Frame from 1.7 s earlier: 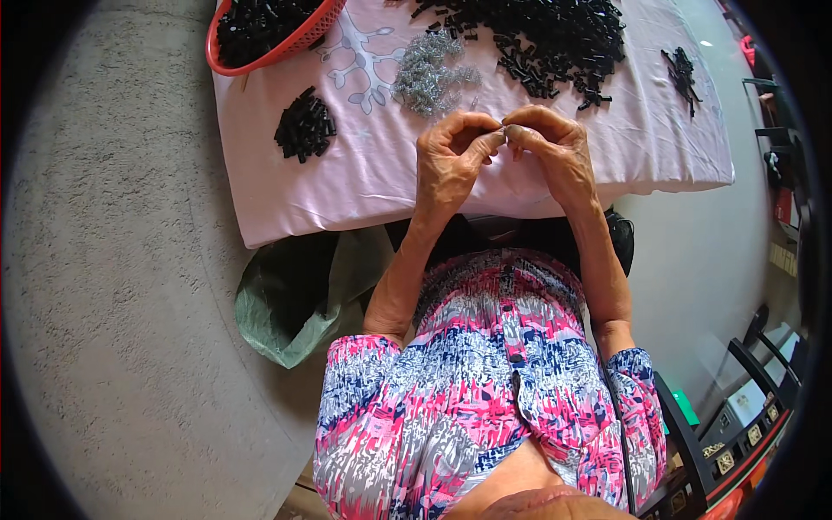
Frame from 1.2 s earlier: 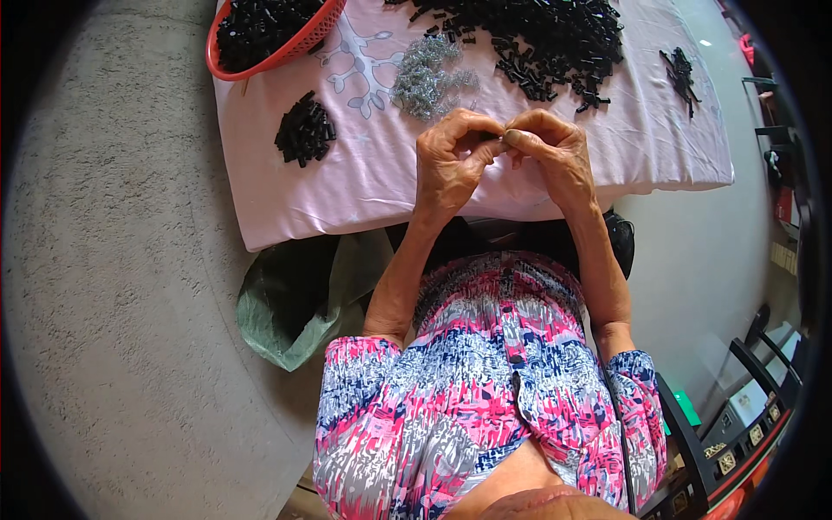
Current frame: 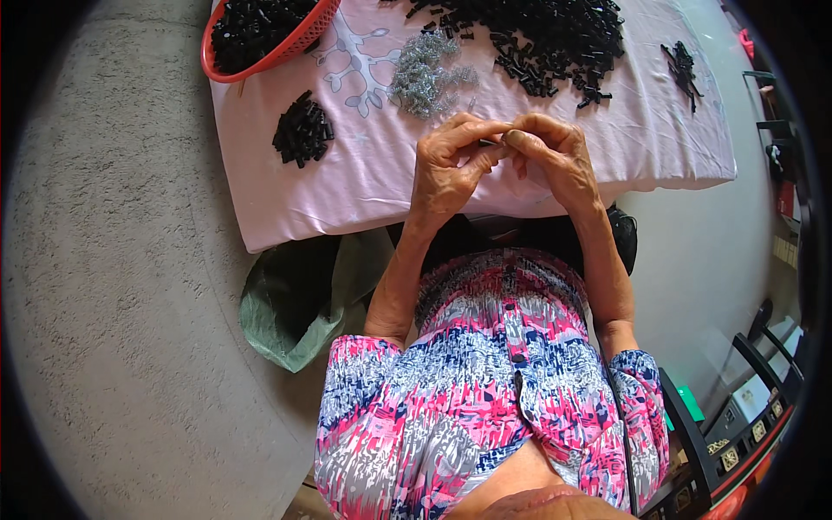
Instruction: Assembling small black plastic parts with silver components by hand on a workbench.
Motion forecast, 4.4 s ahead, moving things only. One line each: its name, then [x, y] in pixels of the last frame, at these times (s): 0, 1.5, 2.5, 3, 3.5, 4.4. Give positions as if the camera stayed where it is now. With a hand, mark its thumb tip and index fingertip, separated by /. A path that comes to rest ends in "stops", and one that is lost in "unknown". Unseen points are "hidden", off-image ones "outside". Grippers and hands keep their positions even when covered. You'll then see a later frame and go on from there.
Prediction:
small black plastic part: [487, 140] [481, 153] [480, 149] [488, 150] [497, 162] [515, 182]
small black plastic part: hidden hidden hidden [585, 106] [535, 166] [528, 184]
tiny silver spring: hidden [487, 152] hidden hidden [504, 161] [521, 182]
left hand: [504, 152]/[504, 126] [466, 158]/[468, 143] [462, 155]/[472, 139] [467, 152]/[480, 140] [486, 168]/[496, 150] [510, 189]/[516, 172]
right hand: [512, 134]/[504, 140] [519, 158]/[512, 150] [591, 122]/[586, 108] [591, 110]/[590, 101] [540, 176]/[532, 160] [536, 193]/[533, 179]

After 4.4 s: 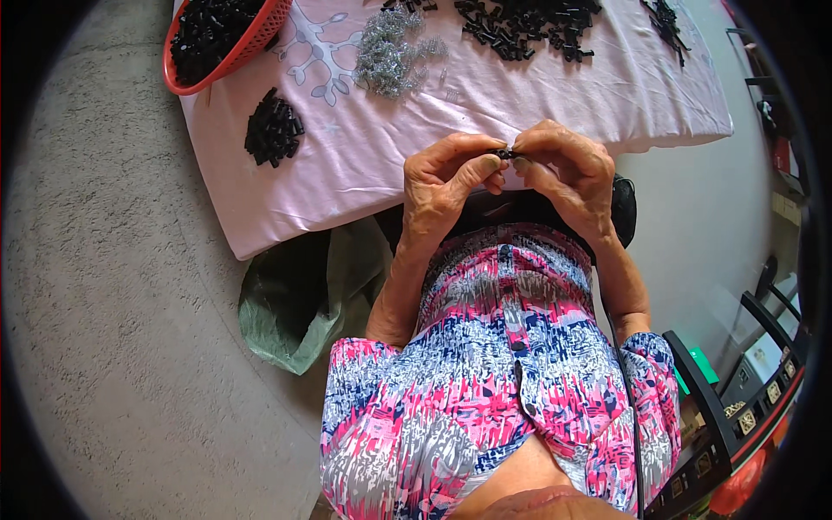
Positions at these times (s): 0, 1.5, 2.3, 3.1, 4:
small black plastic part: [499, 153] [495, 161] [505, 180] hidden hidden
small black plastic part: [514, 155] [501, 176] [506, 189] hidden hidden
left hand: [494, 162]/[499, 143] [488, 164]/[492, 129] [490, 181]/[496, 141] [259, 130]/[254, 131] [491, 52]/[494, 44]
right hand: [523, 163]/[518, 148] [500, 183]/[511, 156] [493, 202]/[501, 162] [571, 103]/[570, 90] [550, 105]/[557, 99]

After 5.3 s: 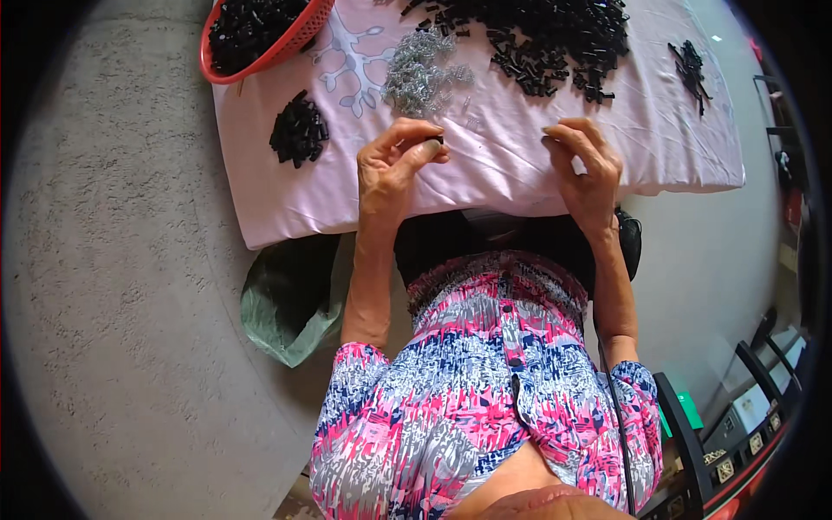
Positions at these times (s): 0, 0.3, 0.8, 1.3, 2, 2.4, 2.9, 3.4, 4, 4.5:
small black plastic part: [437, 139] [453, 146] [478, 158] [505, 169] [494, 156] [499, 155] [501, 159] [507, 178] [512, 180] [510, 188]
small black plastic part: hidden hidden hidden hidden hidden [561, 92] [537, 168] [532, 179] [527, 182] [524, 189]
tiny silver spring: hidden [486, 120] [499, 141] [513, 166] [498, 154] [502, 156] [506, 158] [515, 178] [520, 181] [517, 188]
left hand: [435, 140]/[438, 126] [454, 155]/[434, 131] [479, 166]/[472, 146] [499, 181]/[494, 163] [485, 161]/[490, 148] [488, 163]/[493, 146] [486, 163]/[495, 150] [502, 186]/[506, 167] [506, 191]/[506, 171] [508, 196]/[508, 179]
right hand: [550, 140]/[551, 132] [494, 128]/[492, 118] [514, 168]/[508, 150] [523, 176]/[522, 163] [572, 108]/[567, 92] [568, 103]/[564, 87] [545, 176]/[538, 162] [534, 189]/[534, 175] [533, 191]/[528, 177] [533, 201]/[528, 186]

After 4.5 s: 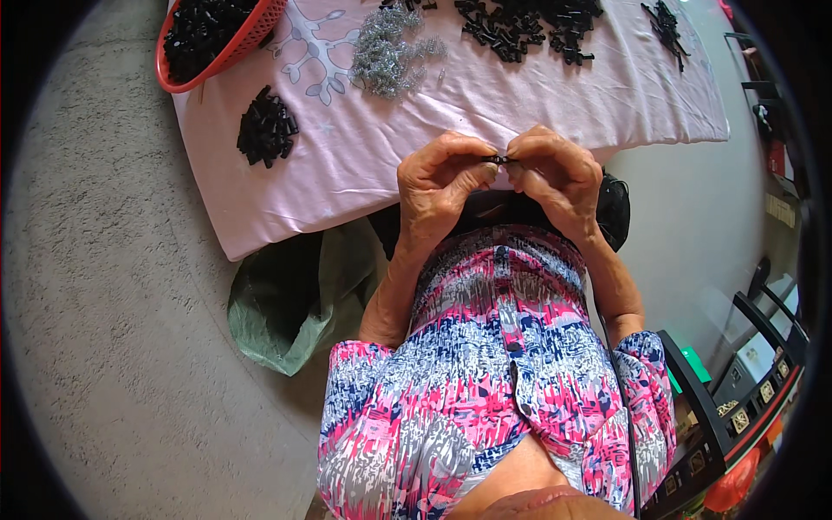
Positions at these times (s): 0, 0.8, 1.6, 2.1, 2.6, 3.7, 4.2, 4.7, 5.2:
small black plastic part: [493, 160] [492, 166] [501, 191] [501, 190] [295, 88] hidden hidden hidden hidden
small black plastic part: [508, 160] [502, 175] [502, 203] [502, 197] [300, 83] hidden hidden hidden hidden
left hand: [492, 169]/[489, 151] [490, 173]/[494, 154] [490, 193]/[486, 148] [491, 192]/[490, 146] [295, 101]/[286, 94] [491, 48]/[491, 42] [539, 16]/[540, 7] [536, 23]/[547, 12] [442, 130]/[436, 121]
right hand: [519, 172]/[512, 156] [505, 191]/[509, 165] [491, 224]/[499, 176] [490, 210]/[497, 174] [557, 123]/[557, 108] [533, 124]/[538, 114] [531, 126]/[537, 119] [531, 129]/[535, 119] [528, 127]/[530, 117]

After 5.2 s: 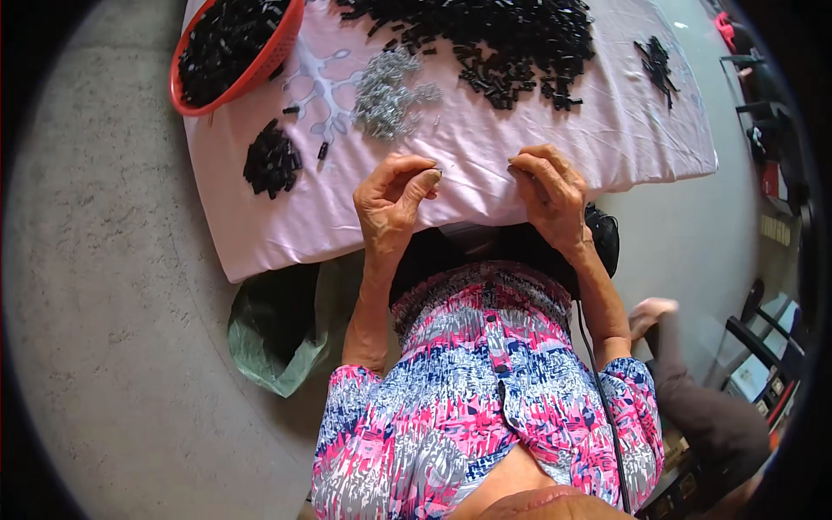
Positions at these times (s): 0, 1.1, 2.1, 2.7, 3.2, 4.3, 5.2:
small black plastic part: [437, 170] [428, 161] [496, 178] [444, 166] [457, 165] [486, 198] [487, 211]
small black plastic part: hidden hidden hidden hidden [559, 143] [506, 200] [499, 214]
tiny silver spring: hidden [466, 149] [503, 175] [447, 165] [461, 163] [495, 198] hidden
left hand: [437, 173]/[432, 164] [430, 173]/[429, 154] [482, 185]/[487, 170] [430, 174]/[434, 158] [439, 170]/[449, 154] [485, 211]/[481, 188] [487, 221]/[487, 203]
right hand: [517, 170]/[519, 161] [474, 152]/[471, 141] [512, 185]/[515, 171] [585, 116]/[582, 98] [568, 154]/[565, 135] [508, 210]/[506, 197] [503, 224]/[503, 209]

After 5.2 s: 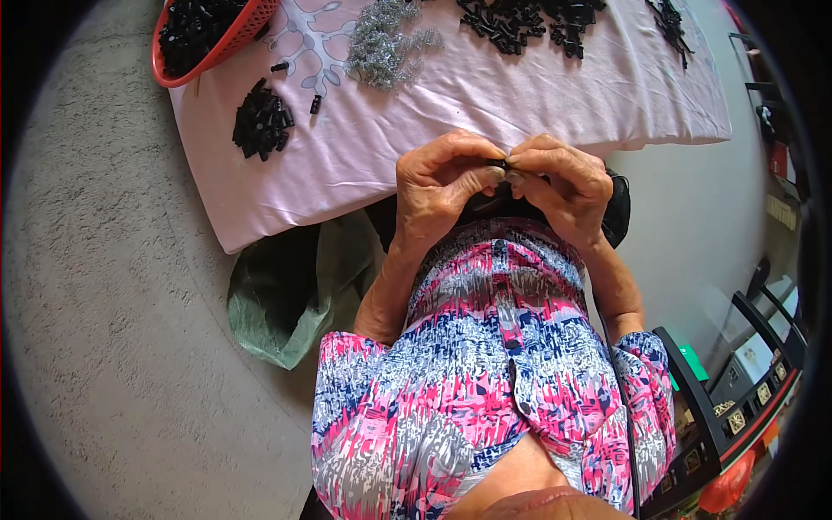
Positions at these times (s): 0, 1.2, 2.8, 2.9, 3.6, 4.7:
small black plastic part: [498, 164] [505, 189] hidden hidden hidden hidden
small black plastic part: [511, 166] [508, 203] hidden hidden hidden hidden
left hand: [498, 174]/[498, 155] [495, 193]/[491, 148] [262, 122]/[253, 115] [256, 120]/[247, 115] [390, 48]/[388, 44] [520, 21]/[521, 13]
right hand: [516, 179]/[516, 161] [493, 227]/[498, 170] [587, 108]/[588, 90] [590, 107]/[591, 89] [584, 101]/[585, 91] [568, 104]/[576, 95]

